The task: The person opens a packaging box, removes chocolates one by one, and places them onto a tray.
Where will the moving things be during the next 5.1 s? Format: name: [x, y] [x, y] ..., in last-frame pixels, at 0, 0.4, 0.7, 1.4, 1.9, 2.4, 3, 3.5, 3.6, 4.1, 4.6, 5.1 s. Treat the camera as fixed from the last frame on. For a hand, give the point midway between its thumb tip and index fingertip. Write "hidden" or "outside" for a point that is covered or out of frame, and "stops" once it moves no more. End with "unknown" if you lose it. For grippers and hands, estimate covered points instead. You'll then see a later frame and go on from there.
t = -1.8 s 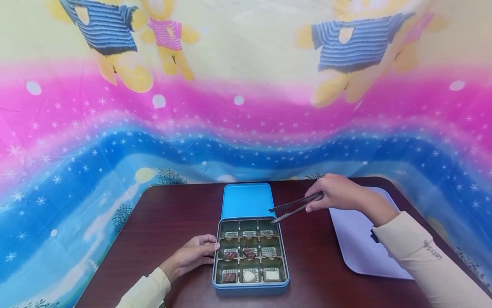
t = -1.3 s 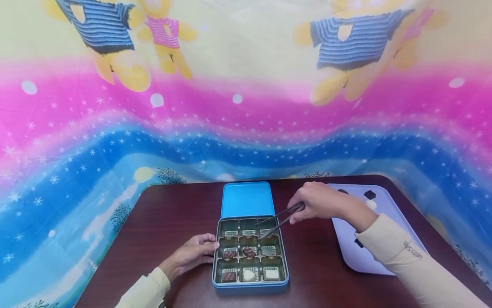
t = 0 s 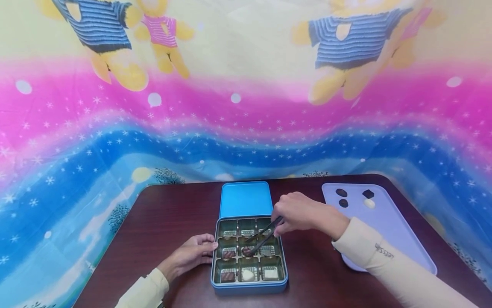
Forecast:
metal tongs: [266, 234] [262, 235] [261, 235] [259, 238] [259, 237] [260, 232] [266, 221] [284, 204] [289, 201] [317, 190] [344, 190] [364, 200]
brown rectangular chocolate: [248, 252] [248, 252] [248, 252] [246, 251] [246, 251] [244, 246] [247, 234] [262, 215] [266, 211] [293, 197] [317, 195] [338, 204]
right hand: [278, 234] [274, 236] [274, 238] [272, 239] [273, 238] [275, 233] [278, 221] [296, 206] [301, 203] [329, 193] [355, 195] [376, 204]

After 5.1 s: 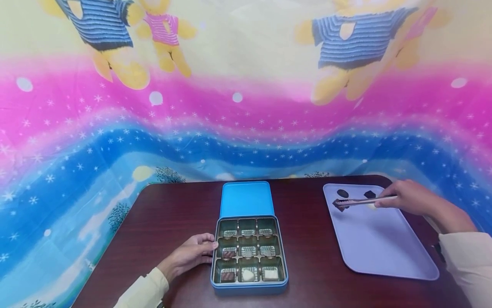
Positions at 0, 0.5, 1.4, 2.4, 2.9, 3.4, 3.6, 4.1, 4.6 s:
metal tongs: [366, 201] [374, 211] [373, 205] [313, 197] [284, 206] [265, 217] [258, 223] [246, 233] [242, 234]
brown rectangular chocolate: [340, 205] [349, 217] stops
right hand: [379, 205] [388, 216] [387, 210] [325, 198] [295, 209] [277, 217] [271, 221] [258, 230] [254, 232]

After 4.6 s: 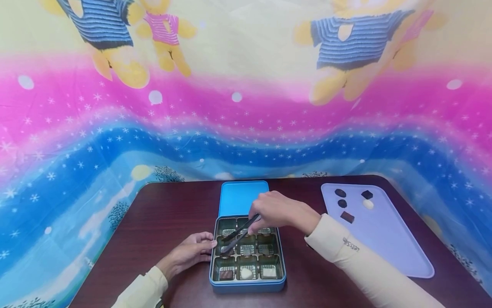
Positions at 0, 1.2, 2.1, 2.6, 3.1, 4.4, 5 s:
metal tongs: [241, 232] [235, 237] [232, 242] [233, 240] [238, 234] [270, 196] [303, 181]
brown rectangular chocolate: [226, 252] [226, 252] [226, 252] [226, 252] [227, 250] [250, 208] [280, 189]
right hand: [253, 231] [248, 236] [245, 236] [247, 236] [252, 233] [281, 197] [315, 183]

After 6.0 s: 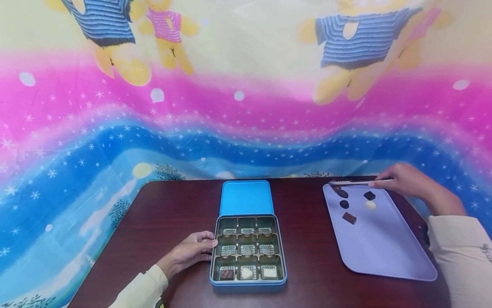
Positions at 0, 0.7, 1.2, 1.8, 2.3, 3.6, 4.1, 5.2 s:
metal tongs: [361, 183] [388, 198] [399, 208] [400, 214] [401, 212] [337, 194] [319, 202] [296, 232]
brown rectangular chocolate: [337, 188] [361, 199] [374, 213] [377, 218] stops
right hand: [374, 188] [405, 204] [418, 215] [420, 221] [420, 219] [351, 196] [333, 204] [310, 235]

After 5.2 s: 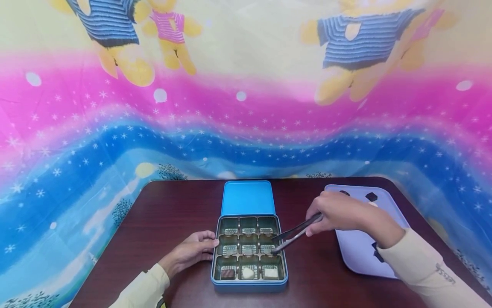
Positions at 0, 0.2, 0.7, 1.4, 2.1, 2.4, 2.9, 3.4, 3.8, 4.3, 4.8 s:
metal tongs: [297, 232] [295, 238] [292, 248] [287, 256] [282, 261] [282, 262] [281, 261] [283, 260] [285, 258] [290, 253] [301, 234]
white rectangular chocolate: [271, 273] [271, 273] [271, 273] [271, 273] [271, 273] [271, 273] [271, 273] [271, 273] [268, 272] [269, 267] [277, 246]
right hand: [311, 235] [310, 240] [306, 249] [302, 256] [297, 258] [298, 257] [298, 258] [300, 260] [303, 260] [305, 253] [316, 237]

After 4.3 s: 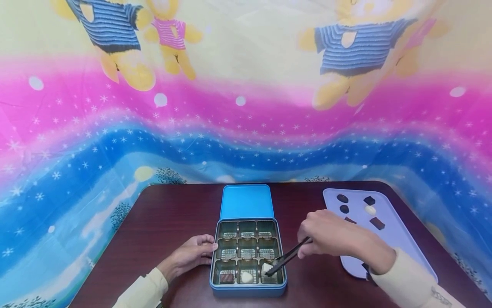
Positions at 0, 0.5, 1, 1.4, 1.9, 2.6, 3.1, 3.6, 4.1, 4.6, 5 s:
metal tongs: [288, 256] [300, 236] [315, 223] [329, 216] [348, 215] [367, 220] [375, 227] [375, 230] [376, 224] [347, 214] [319, 218]
white rectangular chocolate: [268, 269] [276, 249] [288, 232] [301, 223] [321, 221] [340, 225] [351, 232] [354, 235] stops
right hand: [304, 255] [315, 240] [330, 227] [349, 222] [365, 220] [381, 227] [391, 231] [392, 233] [391, 229] [360, 219] [336, 222]

